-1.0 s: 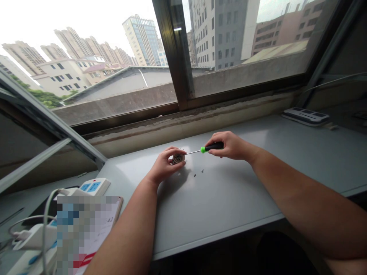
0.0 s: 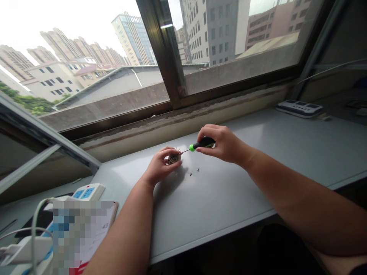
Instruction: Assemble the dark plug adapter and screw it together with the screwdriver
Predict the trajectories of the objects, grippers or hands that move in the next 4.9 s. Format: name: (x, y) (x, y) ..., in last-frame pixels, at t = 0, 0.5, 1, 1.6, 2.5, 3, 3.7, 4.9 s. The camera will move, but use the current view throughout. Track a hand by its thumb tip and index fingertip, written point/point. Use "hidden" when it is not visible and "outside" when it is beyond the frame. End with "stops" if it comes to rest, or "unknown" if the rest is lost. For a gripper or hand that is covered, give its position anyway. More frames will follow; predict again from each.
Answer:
dark plug adapter with round white socket: (174, 158) (183, 159) (189, 164) (190, 165) (196, 168) (196, 170) (202, 174) (203, 173)
green and black screwdriver: (193, 147) (193, 144) (194, 148) (194, 154) (196, 156) (192, 158) (202, 161) (199, 162)
left hand: (182, 163)/(182, 155) (191, 166)/(192, 158) (197, 171)/(199, 161) (199, 173)/(202, 164) (205, 177)/(209, 166) (206, 179)/(211, 168) (211, 183)/(216, 172) (213, 182)/(217, 172)
right hand: (199, 149)/(201, 145) (197, 148)/(204, 127) (200, 152)/(209, 125) (203, 161)/(207, 138) (219, 153)/(217, 134) (219, 153)/(210, 139) (227, 161)/(235, 143) (213, 159)/(223, 148)

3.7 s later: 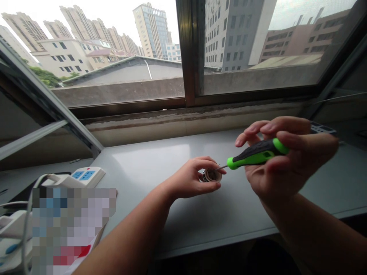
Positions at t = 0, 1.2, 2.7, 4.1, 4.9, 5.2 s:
dark plug adapter with round white socket: (212, 176) (212, 175) (210, 176) (204, 170) (185, 152) (183, 155)
green and black screwdriver: (234, 162) (229, 162) (224, 164) (234, 147) (217, 162) (234, 193)
left hand: (221, 187)/(227, 176) (222, 187)/(228, 176) (217, 185)/(224, 177) (217, 180)/(218, 168) (190, 158)/(189, 150) (188, 159)/(185, 150)
right hand: (267, 167)/(283, 148) (245, 162)/(265, 152) (232, 163)/(249, 155) (243, 146)/(290, 114) (209, 162)/(206, 147) (200, 174)/(197, 173)

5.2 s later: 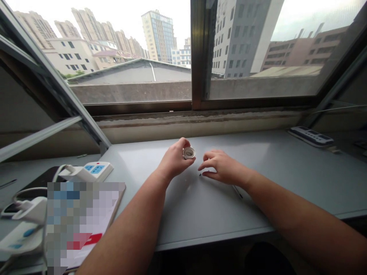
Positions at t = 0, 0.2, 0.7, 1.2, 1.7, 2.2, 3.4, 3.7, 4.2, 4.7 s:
dark plug adapter with round white socket: (189, 154) (187, 152) (193, 167) (194, 166) (191, 160) (193, 161) (191, 154) (197, 161) (200, 165) (200, 165)
green and black screwdriver: (235, 189) (235, 189) (235, 189) (235, 189) (226, 146) (232, 131) (239, 126) (236, 131) (227, 144) (225, 146)
small screw: (200, 175) (200, 175) (207, 154) (206, 156) (205, 154) (205, 152) (204, 142) (205, 154) hidden hidden
left hand: (194, 158)/(191, 149) (192, 154)/(192, 150) (207, 157)/(204, 157) (209, 157)/(203, 154) (205, 159)/(205, 155) (208, 155)/(206, 152) (201, 160)/(198, 142) (198, 169)/(205, 147) (203, 167)/(213, 164) (203, 167)/(213, 165)
right hand: (204, 173)/(201, 172) (202, 175)/(200, 176) (210, 155)/(208, 157) (210, 157)/(208, 148) (225, 141)/(228, 122) (236, 126)/(251, 110) (245, 123)/(263, 110) (241, 129)/(263, 106) (231, 148)/(252, 119) (228, 152)/(252, 123)

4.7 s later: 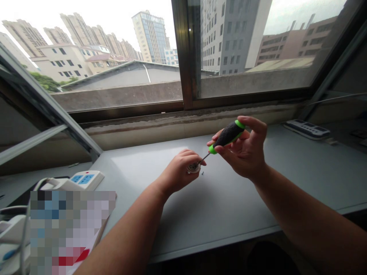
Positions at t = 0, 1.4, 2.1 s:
green and black screwdriver: (213, 149) (210, 153) (210, 156)
right hand: (217, 155)/(239, 123) (213, 160)/(237, 132) (213, 164)/(238, 137)

